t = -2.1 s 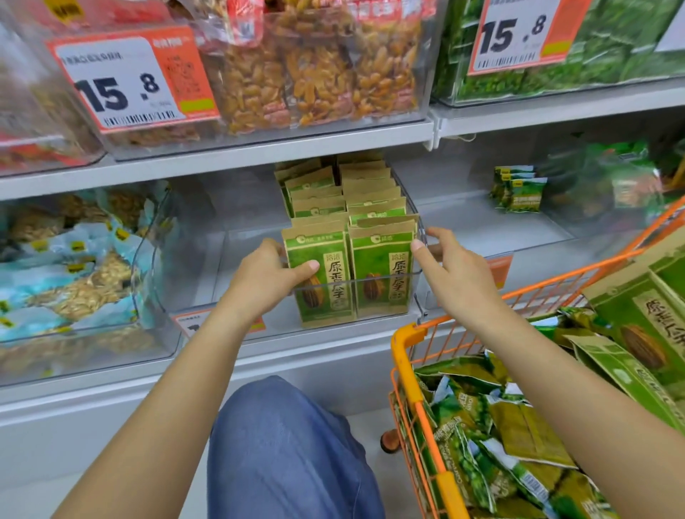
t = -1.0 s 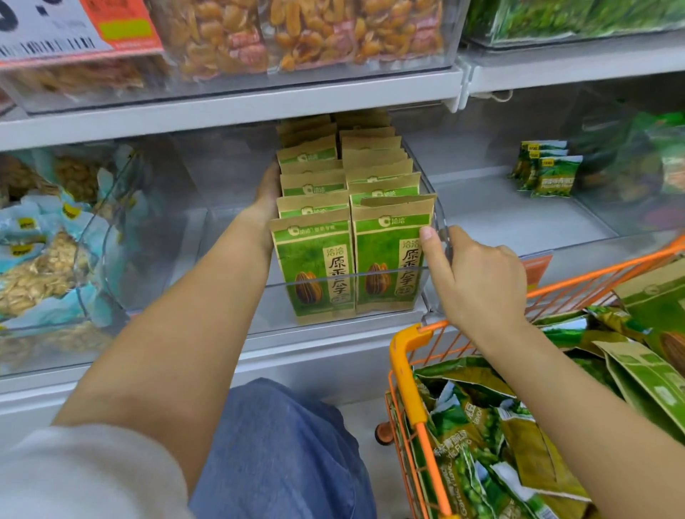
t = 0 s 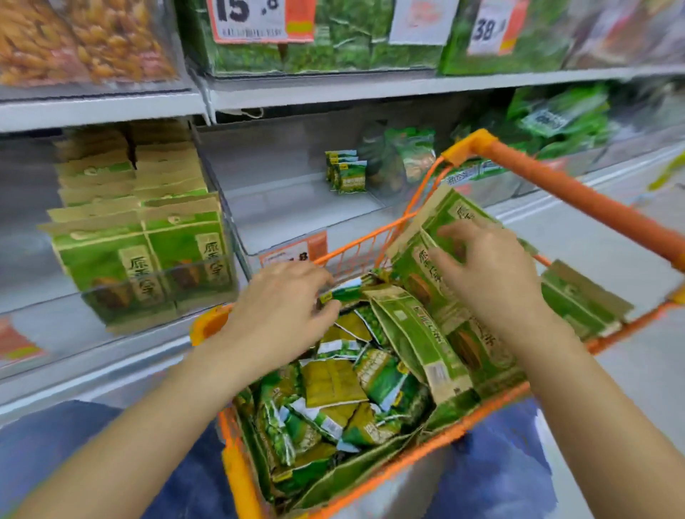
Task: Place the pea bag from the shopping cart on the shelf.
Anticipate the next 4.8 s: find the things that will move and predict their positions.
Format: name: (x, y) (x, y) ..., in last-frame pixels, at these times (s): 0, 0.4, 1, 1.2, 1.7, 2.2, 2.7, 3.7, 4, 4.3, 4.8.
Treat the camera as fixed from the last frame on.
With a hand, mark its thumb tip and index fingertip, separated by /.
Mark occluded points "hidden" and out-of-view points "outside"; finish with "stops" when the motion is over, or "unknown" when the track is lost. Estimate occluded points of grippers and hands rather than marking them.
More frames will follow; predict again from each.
green sunflower seed packet: (439, 230) (457, 225) (296, 231) (127, 272) outside (43, 181) (28, 181) stops
green sunflower seed packet: (426, 280) (426, 280) hidden hidden hidden hidden hidden (422, 265) (417, 258) (370, 260) (93, 275)
left hand: (344, 293)/(335, 280) (351, 308)/(349, 287) (291, 225)/(293, 224) (136, 256)/(139, 245) outside (48, 193)/(44, 190) outside (346, 309)/(352, 301) (339, 303)/(346, 296) (314, 242)/(335, 256) (12, 254)/(31, 251)
right hand: (430, 246)/(438, 228) (463, 231)/(497, 213) (314, 199)/(306, 252) (149, 226)/(186, 289) (62, 228)/(89, 203) (88, 216)/(99, 200) (91, 216)/(98, 202) (423, 275)/(455, 232) (408, 252)/(438, 276) (394, 231)/(377, 249) (168, 230)/(174, 209)

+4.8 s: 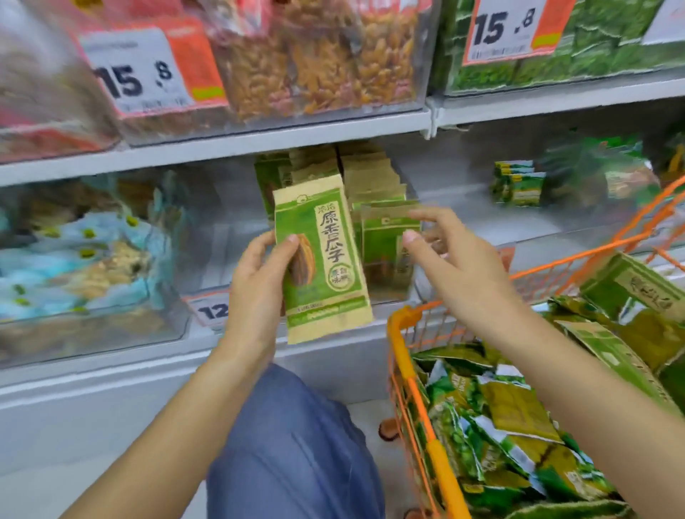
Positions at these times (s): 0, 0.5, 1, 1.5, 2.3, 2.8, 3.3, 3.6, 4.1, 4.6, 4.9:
green sunflower seed packet: (319, 260) (258, 206) (273, 188) (275, 186) (282, 258) (282, 258) (282, 258) (282, 258) (282, 258) (281, 223) (279, 218)
green sunflower seed packet: (619, 364) (619, 364) (619, 364) (619, 364) (619, 364) (634, 380) (618, 366) (471, 303) (241, 232) (282, 256) (282, 258)
left hand: (293, 238)/(302, 237) (244, 203)/(243, 208) (282, 201)/(266, 200) (284, 204)/(257, 200) (470, 315)/(476, 312) (520, 354)/(523, 351) (525, 300)/(536, 303) (446, 285)/(446, 281) (224, 220)/(236, 224) (291, 246)/(281, 251) (293, 259)/(291, 258)
right hand: (404, 232)/(402, 213) (402, 213)/(420, 188) (401, 215)/(417, 191) (401, 215)/(418, 191) (573, 284)/(562, 273) (579, 407)/(619, 344) (618, 333)/(585, 328) (485, 278)/(458, 291) (420, 201)/(426, 185) (405, 211)/(415, 195) (406, 212)/(418, 193)

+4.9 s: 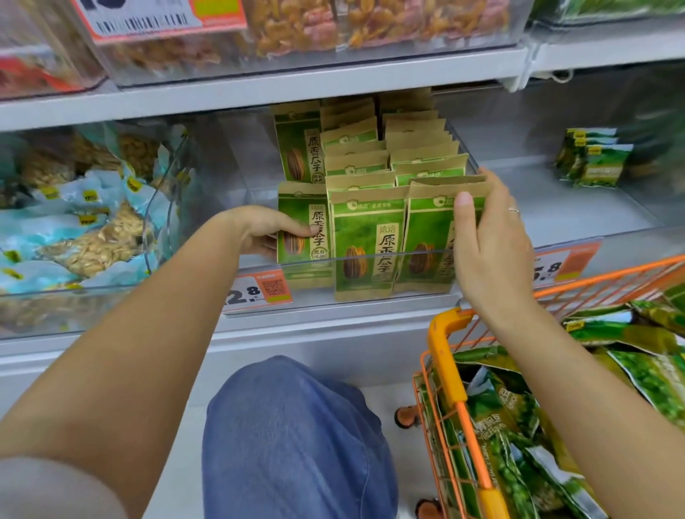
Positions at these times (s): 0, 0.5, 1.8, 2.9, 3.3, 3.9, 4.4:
green sunflower seed packet: (303, 189) (296, 124) hidden hidden hidden hidden hidden
green sunflower seed packet: (304, 235) (298, 170) (297, 159) (300, 160) (301, 164) (299, 162) (302, 180)
left hand: (317, 237)/(314, 235) (306, 170)/(283, 152) (305, 170)/(280, 158) (310, 169)/(272, 156) (306, 172)/(278, 159) (317, 184)/(286, 162) (315, 191)/(283, 179)
right hand: (467, 190)/(481, 165) (470, 191)/(476, 170) (467, 194)/(476, 168) (466, 193)/(479, 168) (466, 194)/(479, 169) (468, 193)/(478, 169) (466, 193)/(495, 158)

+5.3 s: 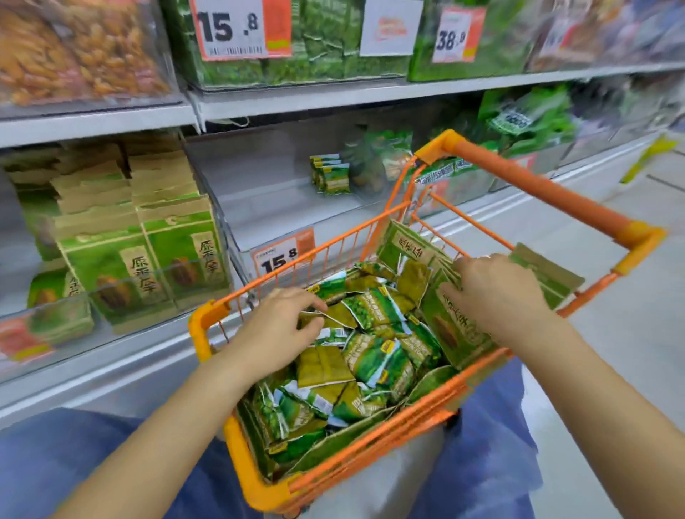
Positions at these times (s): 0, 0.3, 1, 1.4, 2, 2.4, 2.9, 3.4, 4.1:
green sunflower seed packet: (455, 316) (445, 305) (86, 290) outside (59, 283) (40, 260) (35, 225) (38, 213) (36, 212)
left hand: (323, 313)/(329, 304) (321, 308)/(328, 299) (82, 253)/(103, 250) outside (79, 286)/(76, 286) (58, 269)/(62, 260) (60, 237)/(40, 217) (47, 231)/(30, 216) (75, 239)/(35, 214)
right hand: (444, 275)/(461, 267) (444, 276)/(445, 260) (206, 213)/(199, 223) (200, 181)/(210, 160) (197, 192)/(206, 183) (209, 192)/(213, 185) stops

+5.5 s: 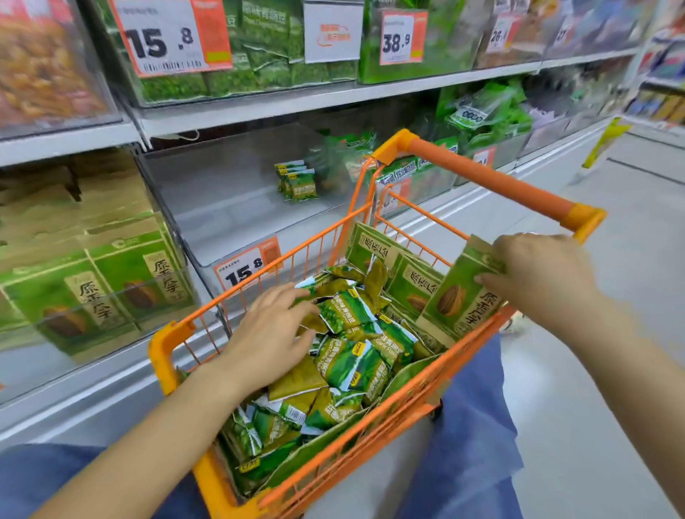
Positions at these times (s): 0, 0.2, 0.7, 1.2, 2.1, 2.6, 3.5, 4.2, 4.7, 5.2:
green sunflower seed packet: (466, 294) (442, 273) (184, 320) outside outside outside outside outside outside outside
left hand: (316, 327)/(321, 304) (317, 300)/(324, 286) (186, 278)/(201, 280) outside (8, 322)/(7, 317) (15, 289)/outside (27, 265)/outside (13, 276)/(9, 262) (6, 275)/(3, 259) outside/(1, 251)
right hand: (475, 270)/(507, 263) (454, 227)/(464, 240) (201, 194)/(210, 227) (140, 218)/(158, 195) (143, 231)/(158, 200) stops

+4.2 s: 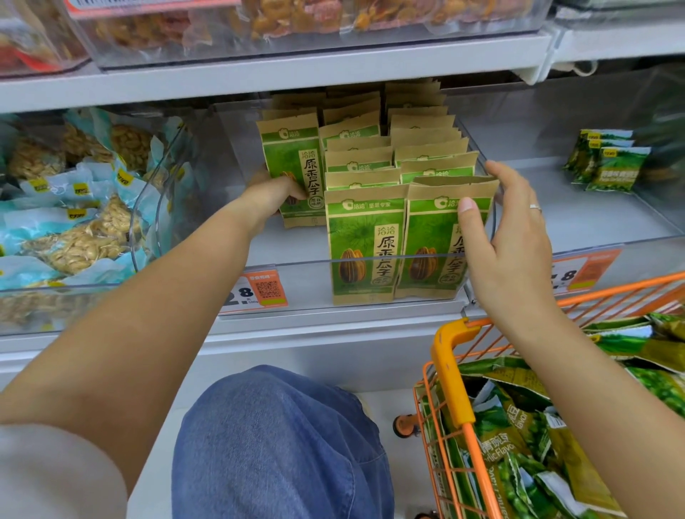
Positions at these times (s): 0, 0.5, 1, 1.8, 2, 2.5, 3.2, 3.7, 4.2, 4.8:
green sunflower seed packet: hidden hidden hidden outside outside outside outside outside (255, 230) (296, 186)
left hand: (301, 194)/(303, 181) (299, 193)/(297, 176) (302, 162)/(310, 172) (345, 168)/(403, 149) (622, 306)/(632, 303) (643, 368)/(669, 376) (658, 357)/(667, 370) outside (232, 197)/(256, 201) (279, 183)/(274, 171)
right hand: (470, 196)/(490, 160) (472, 196)/(491, 160) (470, 197)/(489, 160) (541, 216)/(552, 174) (676, 302)/(676, 258) outside outside outside (473, 202)/(480, 174) (483, 205)/(498, 175)

